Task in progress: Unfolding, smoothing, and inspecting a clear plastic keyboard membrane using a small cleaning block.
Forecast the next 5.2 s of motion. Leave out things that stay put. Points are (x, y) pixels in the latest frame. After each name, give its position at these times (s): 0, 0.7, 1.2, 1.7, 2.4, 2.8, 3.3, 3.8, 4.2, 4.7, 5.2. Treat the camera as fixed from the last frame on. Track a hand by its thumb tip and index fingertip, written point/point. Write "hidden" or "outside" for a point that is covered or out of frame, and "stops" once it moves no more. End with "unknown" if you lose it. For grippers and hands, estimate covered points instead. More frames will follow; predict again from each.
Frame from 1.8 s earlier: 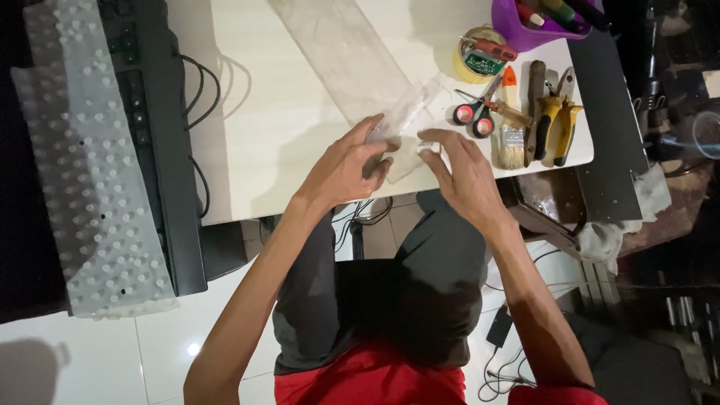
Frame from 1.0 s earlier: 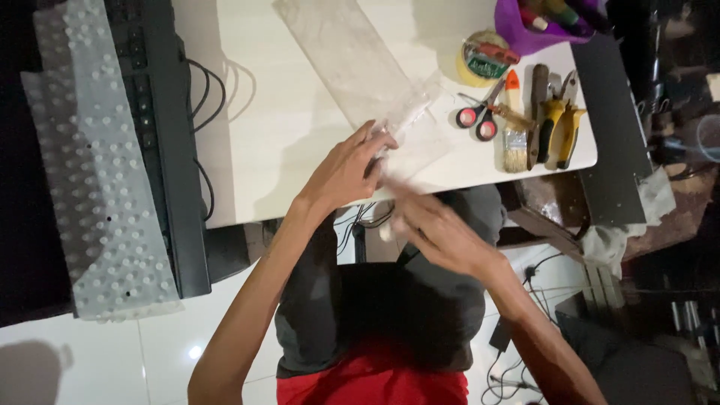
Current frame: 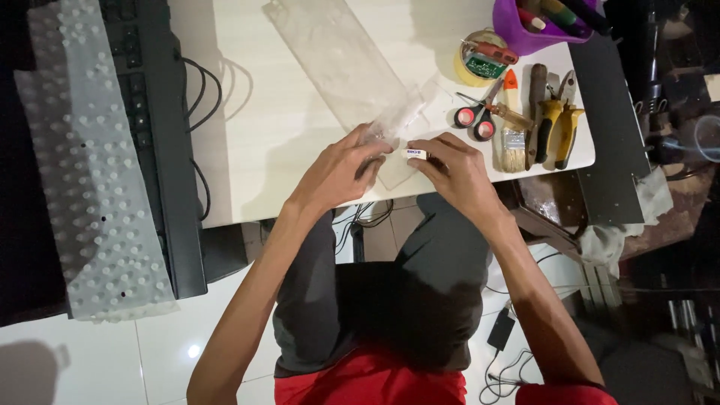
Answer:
clear plastic keyboard membrane: (354, 75) (352, 78) (351, 78) (352, 78) (346, 78) (338, 81) (332, 81) stops
small white eraser block: (416, 154) (413, 149) (413, 151) (412, 159) (417, 179) (379, 217) (405, 189) (433, 164) (411, 165) (397, 161) (395, 160)
left hand: (377, 163)/(392, 153) (372, 167)/(390, 159) (372, 167)/(390, 158) (374, 168)/(391, 158) (377, 165)/(390, 151) (360, 175)/(373, 158) (356, 174)/(372, 155) (356, 173)/(372, 156) (363, 178)/(375, 158) (358, 179)/(376, 163) (357, 178)/(374, 164)
right hand: (411, 160)/(408, 145) (413, 158)/(408, 142) (409, 161)/(407, 145) (412, 168)/(408, 154) (416, 183)/(424, 143) (374, 218)/(379, 205) (406, 191)/(408, 173) (426, 166)/(432, 153) (403, 170)/(403, 155) (396, 166)/(396, 156) (394, 163)/(391, 153)

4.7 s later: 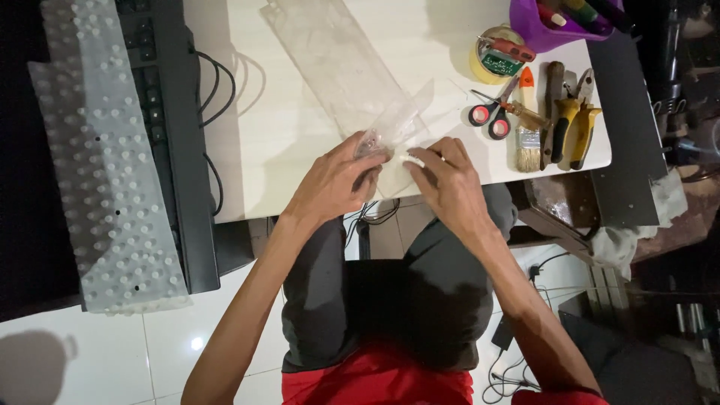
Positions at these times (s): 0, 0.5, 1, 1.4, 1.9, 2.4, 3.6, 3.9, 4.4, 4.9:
small white eraser block: (412, 160) (410, 158) (414, 161) (399, 177) (393, 174) (407, 169) (384, 210) (387, 210) (384, 234) (421, 190)
left hand: (371, 177)/(389, 161) (369, 176)/(387, 162) (368, 177)/(386, 161) (370, 175)/(387, 163) (369, 177)/(382, 165) (369, 178)/(384, 165) (365, 170)/(384, 161) (361, 169)/(390, 156) (362, 162)/(389, 149) (370, 170)/(385, 156)
right hand: (410, 165)/(411, 154) (408, 161)/(406, 151) (413, 167)/(409, 158) (398, 183)/(393, 170) (391, 180)/(388, 169) (404, 176)/(401, 164) (393, 212)/(390, 187) (398, 207)/(387, 182) (385, 233)/(375, 224) (418, 200)/(418, 183)

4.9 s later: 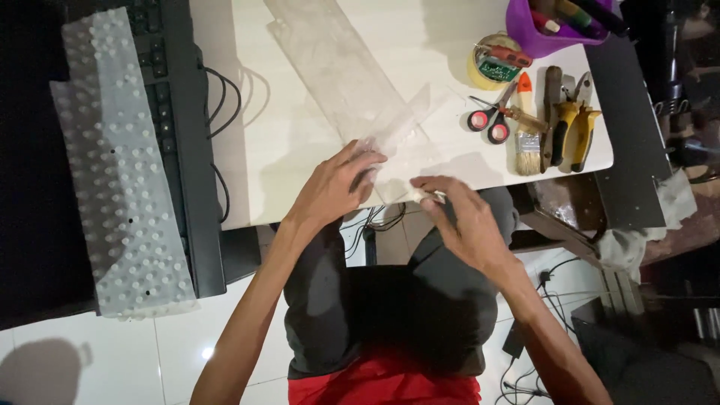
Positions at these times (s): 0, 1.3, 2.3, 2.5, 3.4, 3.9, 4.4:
small white eraser block: (421, 194) (424, 185) (437, 179) (420, 195) (439, 180) (435, 185) (430, 186)
left hand: (371, 176)/(385, 161) (383, 188)/(380, 169) stops
right hand: (418, 203)/(417, 188) (422, 193)/(420, 179) (422, 192)/(425, 179) (412, 205)/(412, 192) (428, 186)/(433, 175) (420, 193)/(425, 180) (422, 191)/(422, 179)

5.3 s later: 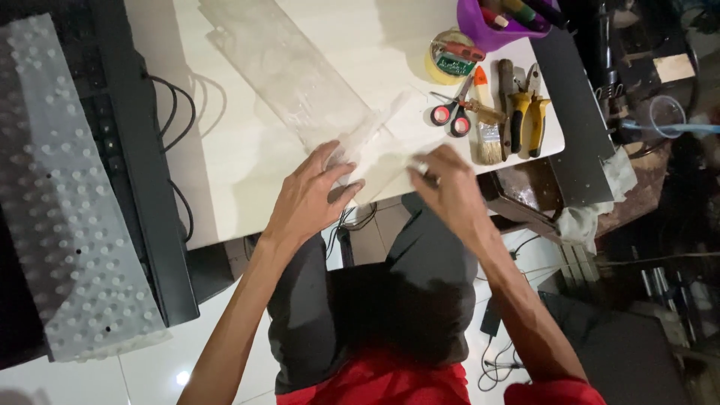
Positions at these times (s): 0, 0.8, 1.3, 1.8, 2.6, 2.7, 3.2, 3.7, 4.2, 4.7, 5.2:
clear plastic keyboard membrane: (307, 89) (307, 89) (308, 88) (309, 89) (311, 94) (308, 94) (308, 90) (311, 93) (313, 91) (320, 96) (318, 101)
small white eraser block: (417, 166) (423, 161) (402, 198) (395, 198) (381, 198) (366, 203) (359, 251) (397, 178) hidden hidden hidden
left hand: (359, 188)/(354, 168) (357, 189)/(354, 168) (353, 186)/(353, 168) (335, 181)/(351, 170) (329, 178)/(349, 168) (327, 179)/(355, 168) (330, 178)/(350, 170) (356, 187)/(356, 171) (358, 183)/(353, 169) (359, 185)/(356, 165) (356, 193)/(356, 175)
right hand: (410, 171)/(411, 161) (417, 163)/(416, 152) (409, 198)/(411, 180) (414, 180)/(411, 154) (385, 194)/(369, 189) (370, 192)/(356, 185) (360, 246)/(347, 245) (396, 187)/(390, 169) (518, 224)/(531, 199) (560, 363)/(555, 324) outside

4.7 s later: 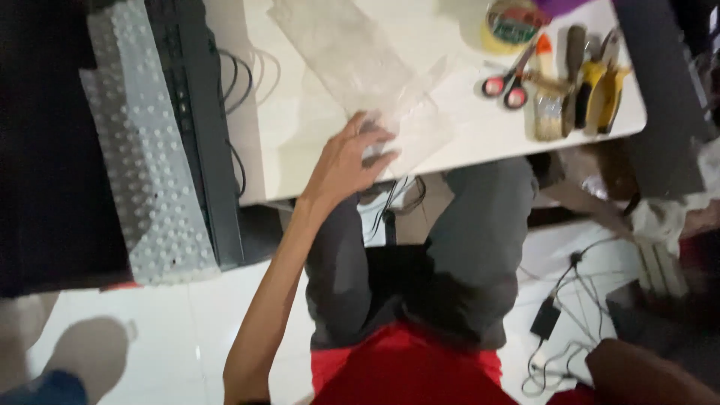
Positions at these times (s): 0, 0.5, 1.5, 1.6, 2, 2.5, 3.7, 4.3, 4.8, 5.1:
clear plastic keyboard membrane: (362, 68) (359, 72) (348, 61) (347, 65) (357, 63) stops
small white eraser block: hidden hidden (434, 130) (431, 138) (443, 136) (434, 148) (411, 164) (420, 162) (424, 156) (418, 161)
left hand: (395, 158)/(394, 139) (392, 167)/(394, 149) (374, 149)/(384, 134) (374, 144)/(382, 132) (393, 157)/(393, 134) (398, 153)/(397, 129) (399, 153)/(397, 128) (400, 155)/(398, 127) (398, 147)/(398, 126) (397, 147)/(396, 127)
right hand: (576, 343)/(573, 300) outside (430, 138)/(426, 126) (425, 147)/(420, 133) (433, 140)/(431, 127) (430, 152)/(426, 136) (410, 173)/(403, 160) (416, 170)/(409, 154) (423, 165)/(415, 150) (414, 170)/(409, 155)

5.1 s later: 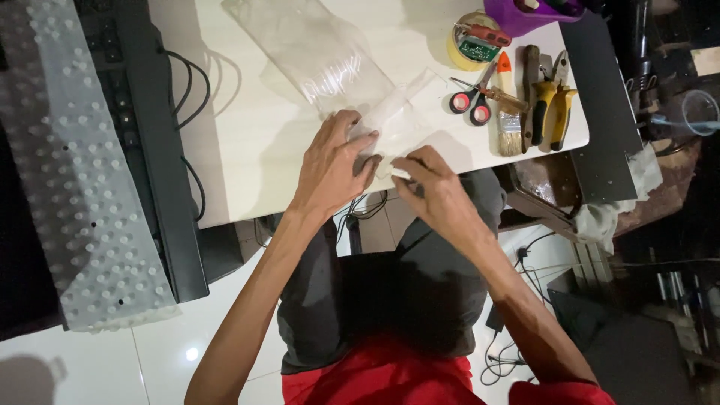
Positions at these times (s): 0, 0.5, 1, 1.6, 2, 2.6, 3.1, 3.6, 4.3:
small white eraser block: (399, 172) (408, 165) (414, 158) (391, 252) (391, 251) (409, 164) (405, 163) (392, 179) (419, 151)
right hand: (396, 181)/(390, 167) (404, 175)/(402, 161) (409, 165)/(407, 152) (390, 260)/(380, 239) (392, 256)/(384, 243) (404, 171)/(401, 155) (402, 170)/(399, 154) (392, 189)/(384, 174) (418, 153)/(413, 142)

